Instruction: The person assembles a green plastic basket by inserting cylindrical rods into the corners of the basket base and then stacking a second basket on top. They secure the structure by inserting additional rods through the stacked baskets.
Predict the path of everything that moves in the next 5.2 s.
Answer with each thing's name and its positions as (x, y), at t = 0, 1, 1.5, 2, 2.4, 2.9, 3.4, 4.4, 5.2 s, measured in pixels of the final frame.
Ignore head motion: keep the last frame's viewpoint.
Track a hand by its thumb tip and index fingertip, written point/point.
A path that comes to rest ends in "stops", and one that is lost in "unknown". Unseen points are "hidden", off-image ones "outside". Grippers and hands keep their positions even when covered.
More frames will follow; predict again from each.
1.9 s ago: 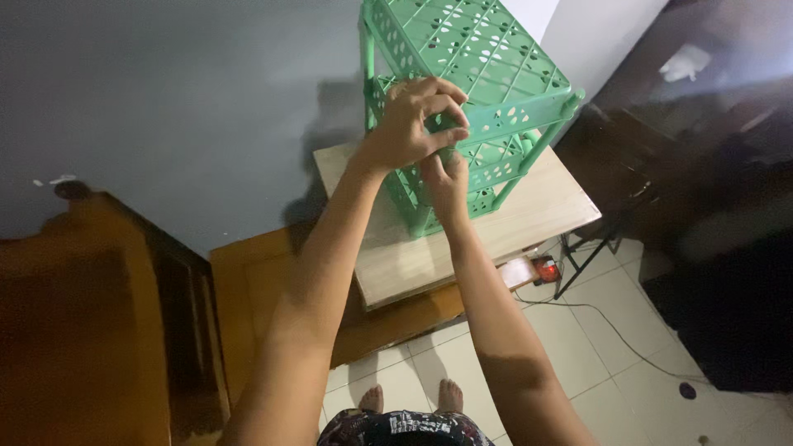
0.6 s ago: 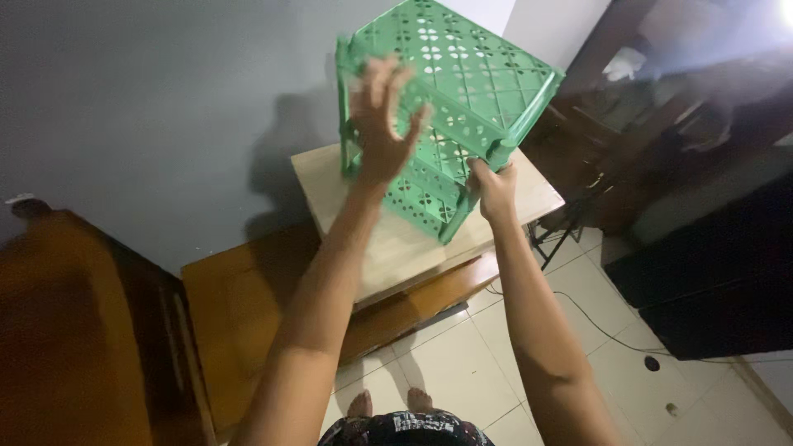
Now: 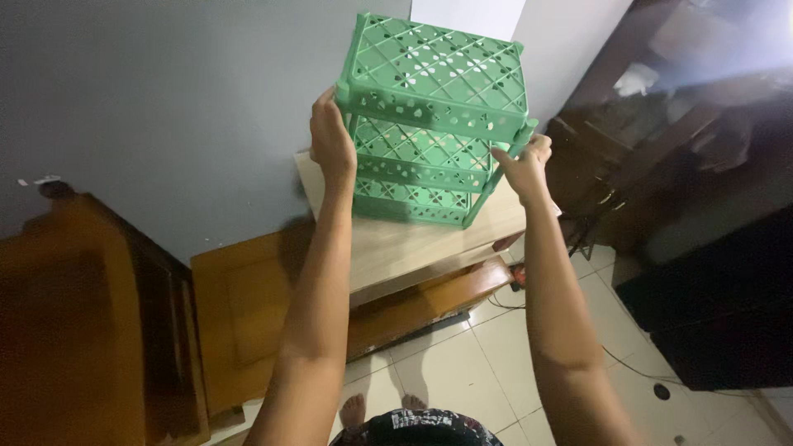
left hand: (329, 105)/(335, 88) (400, 152)/(382, 139) (441, 137)/(431, 125) (449, 138)/(438, 128) (449, 139)/(440, 129) (452, 139)/(443, 128) (455, 141)/(445, 130) (457, 136)/(445, 124) (456, 137)/(446, 123)
right hand: (490, 148)/(510, 143) (399, 172)/(404, 146) (412, 155)/(414, 162) (418, 152)/(418, 163) (419, 156)/(416, 165) (419, 156)/(415, 168) (422, 156)/(418, 171) (424, 158)/(417, 165) (423, 149)/(417, 159)

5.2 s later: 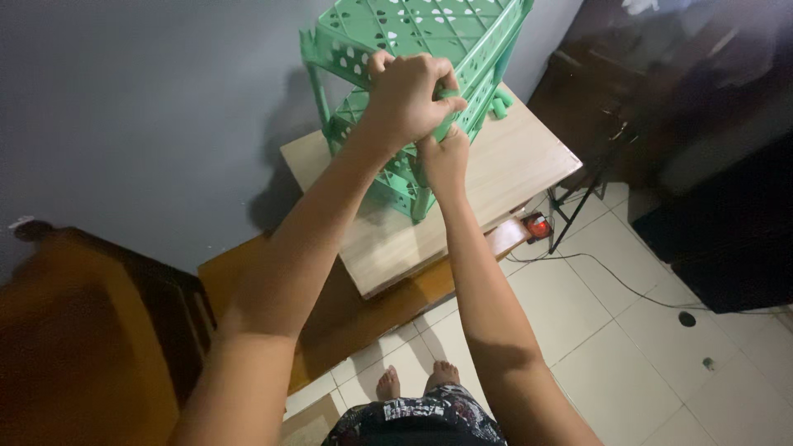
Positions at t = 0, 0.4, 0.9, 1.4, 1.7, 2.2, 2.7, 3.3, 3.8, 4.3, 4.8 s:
green plastic tiered basket rack: (411, 87) (410, 86) (405, 83) (415, 95) (440, 91) (453, 91) (445, 88) (434, 90) (428, 87) stops
left hand: (462, 108)/(448, 93) (460, 114)/(446, 98) (466, 102)/(450, 86) (318, 45)/(308, 27) (374, 87)/(377, 79) (432, 95)/(423, 94) (447, 103)/(437, 99) (447, 111)/(440, 104) (447, 111)/(436, 109) (443, 108)/(429, 109) (449, 117)/(424, 87)
right hand: (424, 126)/(419, 138) (420, 134)/(418, 142) (420, 124)/(426, 116) (463, 120)/(460, 135) (503, 103)/(503, 103) (412, 148)/(424, 134) (415, 131)/(411, 149) (418, 138)/(424, 154) (411, 135)/(417, 143) (423, 152)/(432, 145) (553, 83)/(571, 44)

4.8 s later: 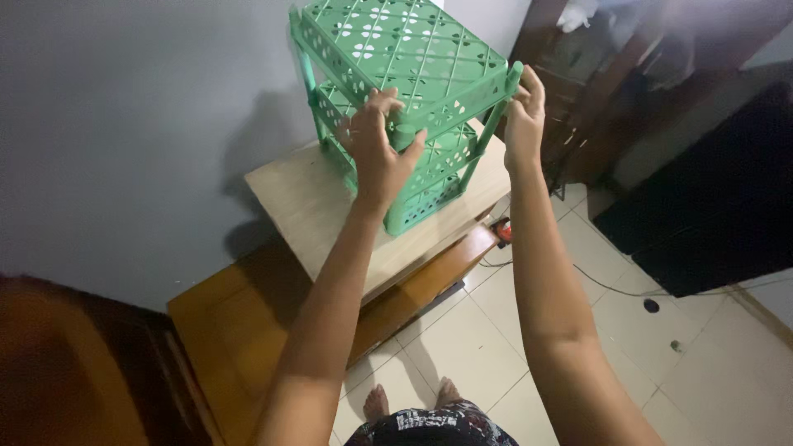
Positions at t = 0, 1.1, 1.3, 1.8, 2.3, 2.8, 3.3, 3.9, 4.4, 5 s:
green plastic tiered basket rack: (403, 102) (444, 97) (446, 95) (435, 92) (440, 83) (440, 77) (435, 80) (431, 85) (431, 81) (443, 74)
short green plastic rod: (465, 127) (465, 127) (465, 127) (465, 127) (465, 127) (472, 127) (496, 103) (535, 62) (537, 61) (542, 65)
left hand: (422, 133)/(399, 107) (465, 81)/(451, 97) (462, 79)/(454, 87) (486, 61)/(482, 52) (489, 67)/(481, 65) (492, 65)/(483, 63) (478, 62)/(471, 65) (480, 66)/(470, 71) (479, 67)/(470, 70) (506, 54)/(496, 52)
right hand: (512, 99)/(524, 65) (515, 102)/(495, 96) (507, 99)/(492, 90) (498, 114)/(493, 112) (467, 140)/(467, 124) (467, 141)/(469, 128) (498, 105)/(497, 104) (522, 81)/(504, 61) (514, 97)/(496, 85) (516, 87)/(502, 86)

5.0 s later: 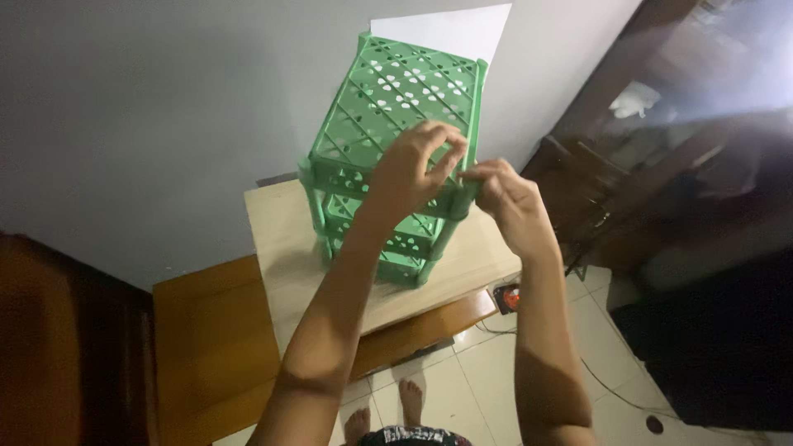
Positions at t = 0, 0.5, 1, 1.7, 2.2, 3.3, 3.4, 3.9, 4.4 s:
green plastic tiered basket rack: (394, 155) (398, 162) (400, 161) (406, 168) (389, 184) (390, 173) (391, 175) (382, 175) (373, 169)
short green plastic rod: (470, 187) hidden hidden (487, 265) stops
left hand: (466, 149)/(459, 143) (562, 175)/(513, 192) (539, 184)/(503, 198) (438, 121)/(426, 114) (370, 136)/(376, 146) (387, 137)/(394, 137) (386, 138)/(395, 137) (399, 138)/(402, 140) (441, 158)/(444, 145)
right hand: (484, 181)/(467, 177) (436, 221)/(435, 226) (448, 217)/(443, 229) (454, 206)/(449, 226) (473, 217)/(517, 195) (467, 169)/(479, 167) (466, 175)/(458, 176) (471, 167)/(450, 148) (477, 148)/(457, 156)

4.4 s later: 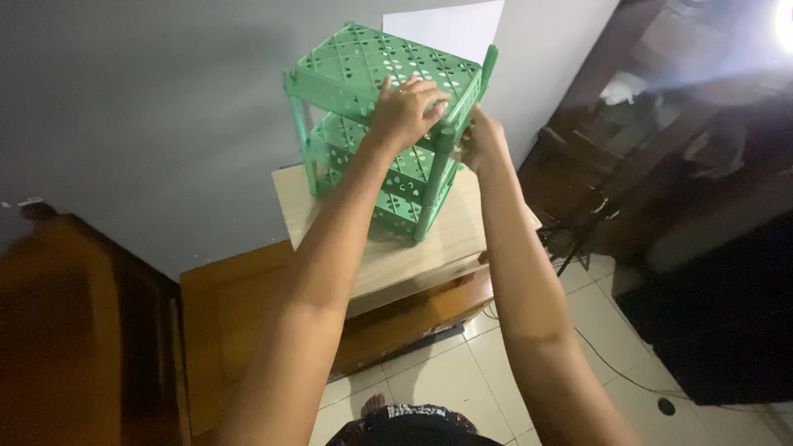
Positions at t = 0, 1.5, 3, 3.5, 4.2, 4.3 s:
green plastic tiered basket rack: (384, 126) (399, 135) stops
short green plastic rod: hidden hidden (528, 85) (515, 97) (516, 103) (518, 105)
left hand: (443, 106)/(445, 96) (503, 85)/(491, 93) (490, 79)/(484, 81) (485, 85)/(492, 81) (493, 83)/(492, 86) (495, 81)/(492, 86)
right hand: (475, 105)/(457, 115) (497, 146)/(489, 149) (524, 74)/(522, 57) (517, 81)/(515, 88) (532, 86)/(509, 95) (534, 87)/(511, 98)

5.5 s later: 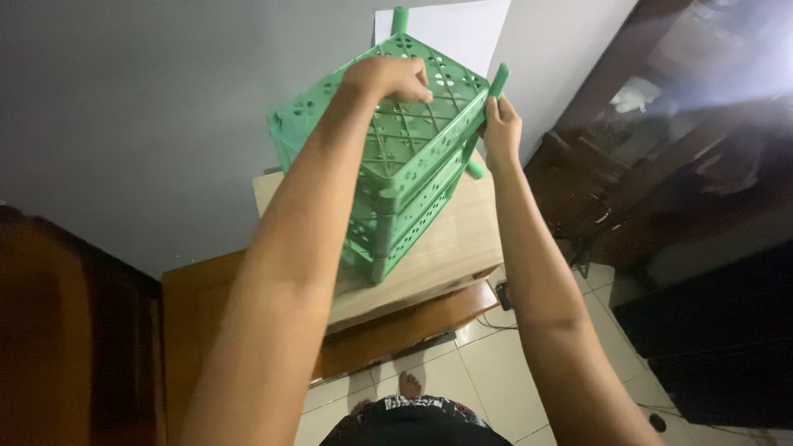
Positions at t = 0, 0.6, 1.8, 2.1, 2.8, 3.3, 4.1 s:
green plastic tiered basket rack: (390, 151) (388, 150) (388, 136) (395, 127) (395, 125) (400, 121) (394, 132)
short green plastic rod: (475, 170) (475, 170) (475, 170) (475, 170) (477, 167) (495, 161) (497, 130)
left hand: (422, 99)/(418, 80) (435, 126)/(422, 84) (488, 170)/(490, 120) (480, 167)/(480, 137) (476, 165)/(475, 132) (493, 124)/(476, 92) (462, 115)/(458, 96)
right hand: (491, 98)/(482, 91) (446, 153)/(428, 157) (506, 127)/(480, 126) (488, 180)/(484, 173) (471, 178)/(481, 171) (491, 168)/(496, 170) (492, 100)/(494, 117)

